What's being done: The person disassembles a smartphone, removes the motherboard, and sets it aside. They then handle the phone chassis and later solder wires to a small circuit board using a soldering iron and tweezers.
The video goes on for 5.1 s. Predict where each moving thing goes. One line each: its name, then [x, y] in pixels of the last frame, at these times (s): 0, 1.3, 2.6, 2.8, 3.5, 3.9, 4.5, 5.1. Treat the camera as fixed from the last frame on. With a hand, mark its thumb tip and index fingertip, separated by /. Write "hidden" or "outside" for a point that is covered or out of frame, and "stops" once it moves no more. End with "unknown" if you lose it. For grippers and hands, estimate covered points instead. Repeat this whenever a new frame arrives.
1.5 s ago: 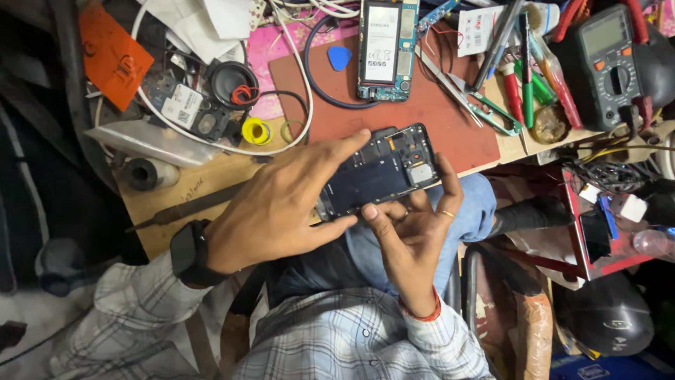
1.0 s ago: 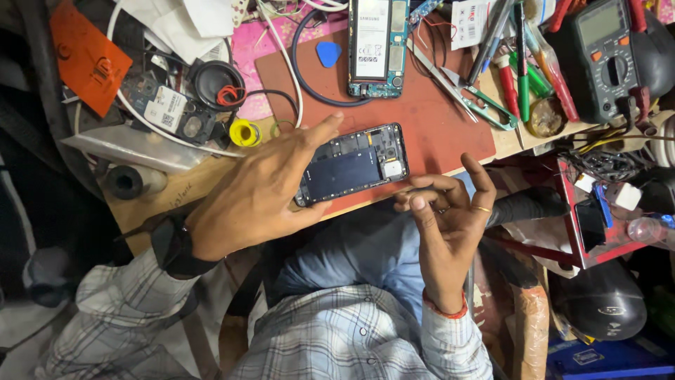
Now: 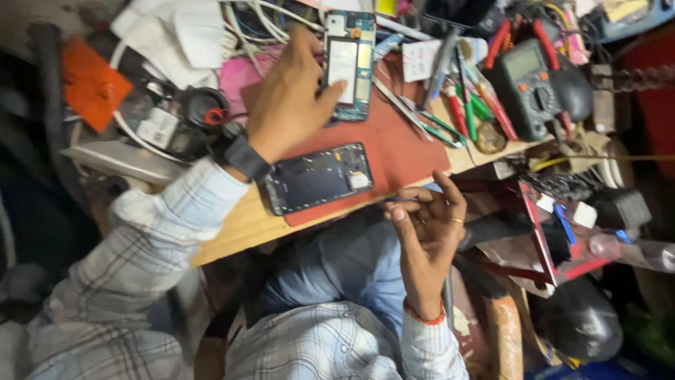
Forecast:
phone chassis with motherboard and battery: [348, 65] [395, 246] [395, 283] [392, 280] [365, 212] [369, 217] stops
small blue circuit board with casing: [388, 44] [388, 44] [390, 52] [374, 73] [383, 49] stops
small yellow battery: hidden [341, 89] [341, 89] [385, 52] [370, 48] stops
left hand: [343, 81]/[317, 45] [397, 262]/[408, 217] [401, 291]/[435, 295] [399, 287]/[432, 292] [370, 219]/[407, 205] [370, 216]/[405, 187] [367, 211]/[401, 185] [369, 212]/[401, 182]
right hand: [397, 209]/[437, 174] [410, 270]/[425, 239] [417, 65]/[423, 49] [395, 67]/[389, 49] [418, 237]/[440, 222] [389, 247]/[399, 229] [384, 249]/[393, 232] [381, 249]/[393, 230]

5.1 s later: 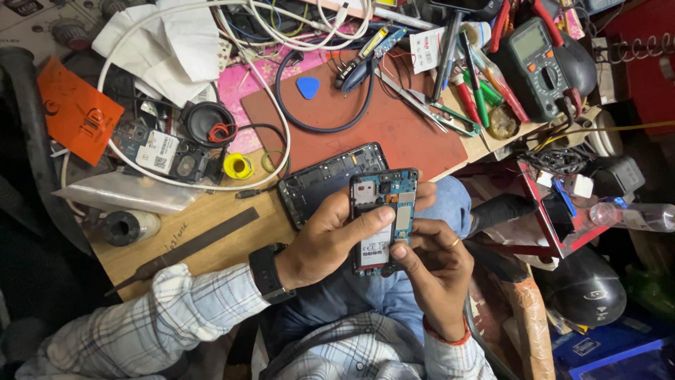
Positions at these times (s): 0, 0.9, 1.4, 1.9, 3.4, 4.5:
phone chassis with motherboard and battery: [383, 222] [378, 229] [375, 229] stops
left hand: [388, 214]/[415, 178] [388, 221]/[413, 194] [386, 220]/[411, 194] [382, 220]/[406, 196] stops
right hand: [397, 248]/[406, 227] [391, 258]/[406, 238] [387, 259]/[401, 239] [384, 258]/[399, 238] [385, 264]/[403, 247] [385, 263]/[402, 245]

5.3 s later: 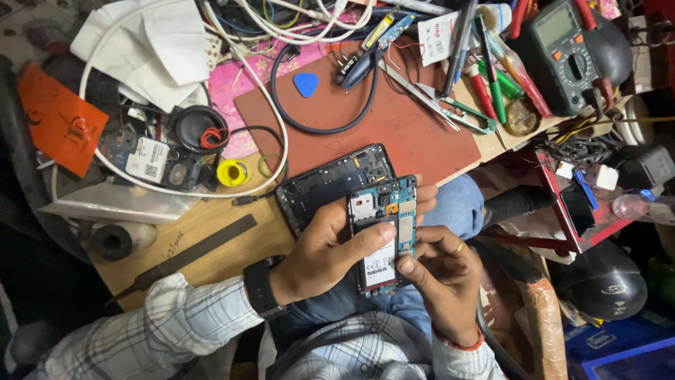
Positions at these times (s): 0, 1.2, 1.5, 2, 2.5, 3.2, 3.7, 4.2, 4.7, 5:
phone chassis with motherboard and battery: [383, 234] [379, 238] [381, 239] [383, 238] [408, 196] [373, 135] [385, 120] [389, 125] [384, 125] [379, 127]
left hand: [387, 230]/[415, 187] [375, 222]/[415, 205] [374, 227]/[415, 202] [379, 234]/[415, 198] [387, 223]/[401, 201] [374, 182]/[368, 145] [344, 156]/[337, 112] [354, 173]/[350, 145] stops
right hand: [401, 262]/[408, 238] [396, 267]/[404, 246] [398, 268]/[406, 248] [402, 265]/[407, 243] [428, 228]/[438, 202] [371, 196]/[414, 134] [460, 155]/[374, 141] [452, 142]/[382, 133] [441, 135]/[373, 132] [438, 137]/[368, 139]

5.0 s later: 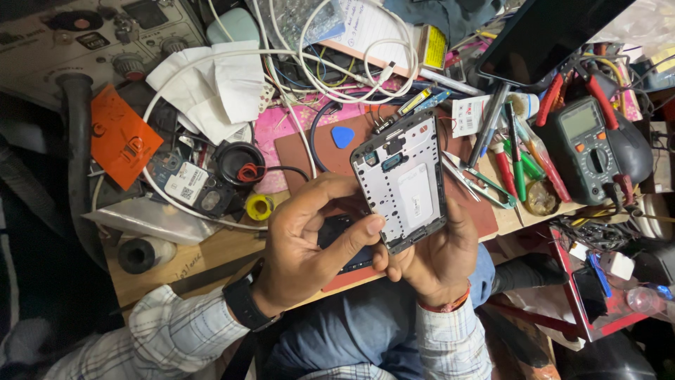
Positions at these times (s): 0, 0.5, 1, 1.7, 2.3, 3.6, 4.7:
phone chassis with motherboard and battery: [402, 182] [368, 190] [492, 186] [478, 180] [370, 172] [348, 223] [353, 227]
left hand: [373, 225]/[372, 192] [343, 220]/[344, 209] [355, 203]/[354, 180] [350, 178]/[351, 161] [358, 217]/[385, 182] [349, 267]/[344, 178] [352, 265]/[356, 194]
right hand: [456, 199]/[388, 190] [441, 219]/[360, 209] [524, 258]/[486, 178] [506, 243]/[476, 179] [363, 234]/[408, 193] [441, 247]/[445, 221] [423, 246]/[425, 225]

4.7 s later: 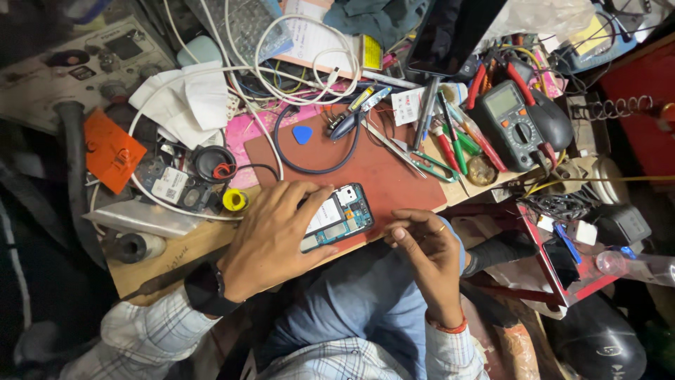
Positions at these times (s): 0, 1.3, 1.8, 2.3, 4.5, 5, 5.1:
phone chassis with motherboard and battery: [329, 217] [324, 208] [314, 201] [317, 201] hidden hidden hidden
left hand: [332, 253]/[328, 187] [329, 234]/[320, 175] [320, 228]/[311, 170] [322, 226]/[312, 169] unknown
right hand: [398, 230]/[398, 212] [383, 213]/[384, 201] [372, 216]/[375, 207] [380, 213]/[382, 203] [389, 224]/[393, 218] stops

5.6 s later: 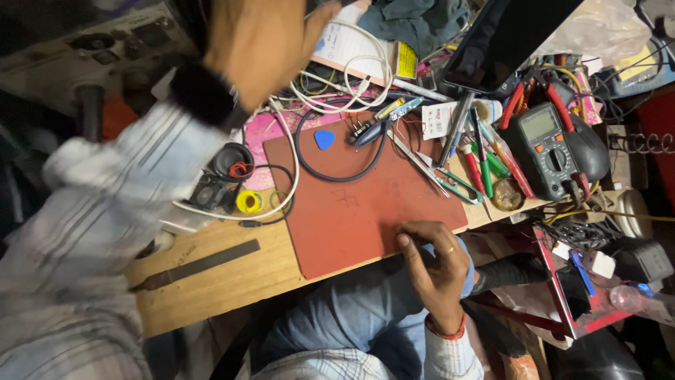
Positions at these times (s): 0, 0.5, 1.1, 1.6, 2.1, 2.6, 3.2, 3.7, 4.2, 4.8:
dark blue neckband cable: [311, 172] [303, 139] [287, 208] [267, 201] [262, 197] [262, 193] [261, 194] [260, 192] [261, 189] [269, 183]
small blue circuit board with casing: [406, 108] [368, 146] [366, 175] [373, 189] [369, 185] [375, 204] [375, 212] [375, 215] [380, 202] [378, 203]
metal tweezers: [418, 163] [418, 163] [418, 163] [420, 158] [450, 160] [450, 160] [450, 160] [450, 160] [450, 160] [461, 159]
green-handled snips: [456, 183] [456, 183] [430, 170] [439, 184] [466, 181] stops
left hand: [330, 22]/[296, 17] [333, 213]/[338, 190] [314, 293]/[332, 277] [291, 278]/[305, 263] [336, 277]/[331, 240] [344, 248]/[346, 231] [340, 248]/[346, 231] [343, 249]/[347, 232] [343, 253]/[343, 235] [339, 219]/[343, 207]
right hand: [402, 234]/[407, 224] [379, 191]/[365, 170] [420, 199]/[425, 173] [435, 192]/[449, 176] [408, 231]/[419, 211] [425, 239]/[427, 222] [397, 234]/[398, 206] [396, 225]/[402, 213] [455, 219]/[464, 214] [496, 200]/[505, 190]

